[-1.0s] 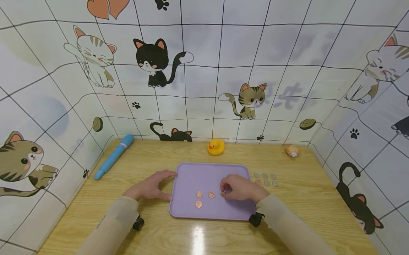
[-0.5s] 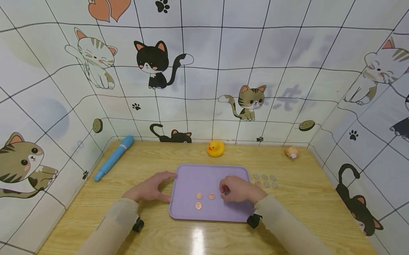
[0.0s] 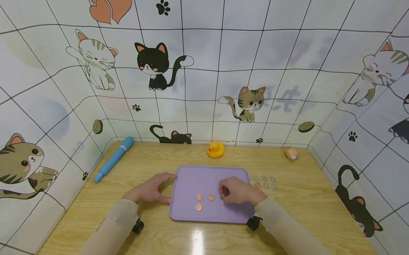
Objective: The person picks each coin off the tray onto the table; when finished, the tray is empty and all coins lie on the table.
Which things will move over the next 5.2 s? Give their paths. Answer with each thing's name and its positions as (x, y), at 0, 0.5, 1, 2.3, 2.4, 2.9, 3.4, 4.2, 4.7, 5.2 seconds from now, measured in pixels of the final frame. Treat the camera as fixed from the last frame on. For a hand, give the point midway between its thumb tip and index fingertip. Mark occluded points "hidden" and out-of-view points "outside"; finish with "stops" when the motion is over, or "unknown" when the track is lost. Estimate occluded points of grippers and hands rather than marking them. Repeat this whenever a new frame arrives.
dark copper coin: (222, 196) (222, 197) (223, 195) (233, 190) (236, 189) (248, 187) (258, 190) (261, 194) stops
right hand: (226, 198) (225, 198) (225, 197) (235, 190) (237, 189) (250, 187) (259, 188) (265, 195) stops

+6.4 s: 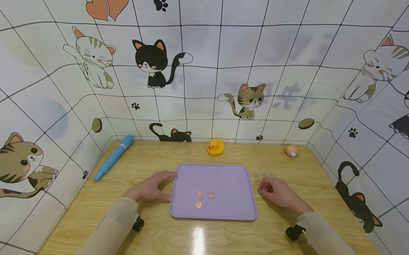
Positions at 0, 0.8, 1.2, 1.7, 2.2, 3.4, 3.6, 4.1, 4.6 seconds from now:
right hand: (262, 191) (263, 191) (264, 187) (252, 178) (228, 187) (214, 196) stops

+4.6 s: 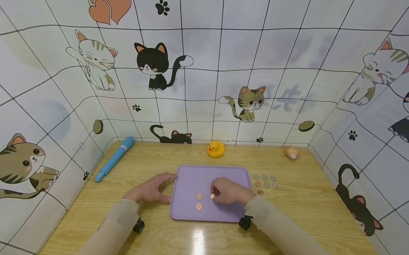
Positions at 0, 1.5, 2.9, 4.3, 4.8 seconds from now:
shiny copper coin: (212, 196) (212, 197) (243, 190) (270, 193) (269, 193)
right hand: (216, 197) (216, 199) (246, 191) (273, 193) (271, 194)

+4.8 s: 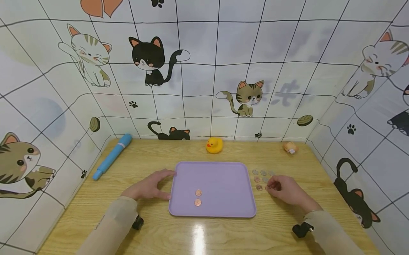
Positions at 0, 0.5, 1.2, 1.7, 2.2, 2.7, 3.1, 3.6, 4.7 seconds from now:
right hand: (269, 189) (269, 188) (242, 184) (219, 189) (202, 191) stops

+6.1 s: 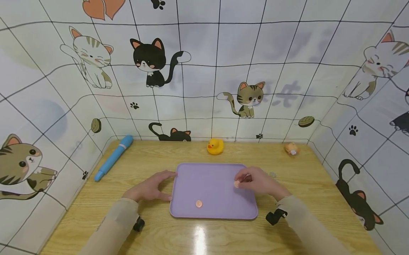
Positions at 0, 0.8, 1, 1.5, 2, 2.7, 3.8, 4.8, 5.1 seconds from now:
shiny copper coin: (237, 184) (266, 186) (272, 188) (278, 190) stops
right hand: (238, 184) (268, 186) (273, 187) (280, 190) (280, 191) (279, 190) (279, 188) (215, 193) (202, 201)

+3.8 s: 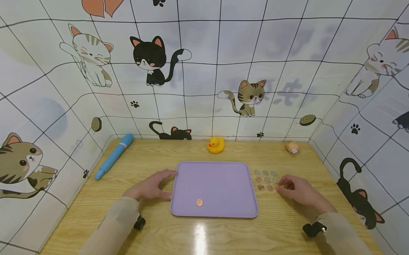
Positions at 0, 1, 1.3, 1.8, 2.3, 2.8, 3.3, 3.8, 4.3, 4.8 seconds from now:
shiny copper coin: (199, 203) (199, 203) (199, 203) (198, 201) (199, 201) (199, 200) (201, 198) (208, 193) (225, 186) (242, 184)
right hand: (280, 187) (215, 192) (203, 200) (200, 202) (201, 202) (202, 201) (204, 199) (209, 194) (226, 187) (245, 185)

